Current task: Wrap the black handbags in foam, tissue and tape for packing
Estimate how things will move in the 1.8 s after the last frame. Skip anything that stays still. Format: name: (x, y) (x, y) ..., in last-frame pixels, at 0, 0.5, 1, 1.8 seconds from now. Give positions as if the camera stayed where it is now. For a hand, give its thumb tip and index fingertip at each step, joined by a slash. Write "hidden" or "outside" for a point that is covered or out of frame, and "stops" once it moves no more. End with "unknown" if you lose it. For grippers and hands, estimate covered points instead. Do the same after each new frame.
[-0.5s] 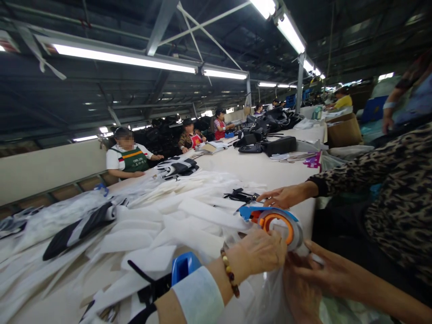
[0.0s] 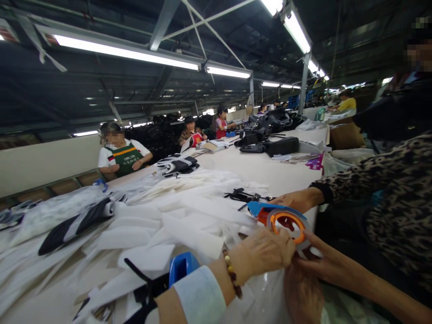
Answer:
translucent plastic bag: hidden (266, 294) outside outside
blue and orange handheld tape dispenser: (280, 222) (296, 214) stops
left hand: (280, 240)/(285, 236) (185, 197)/(186, 204) outside outside

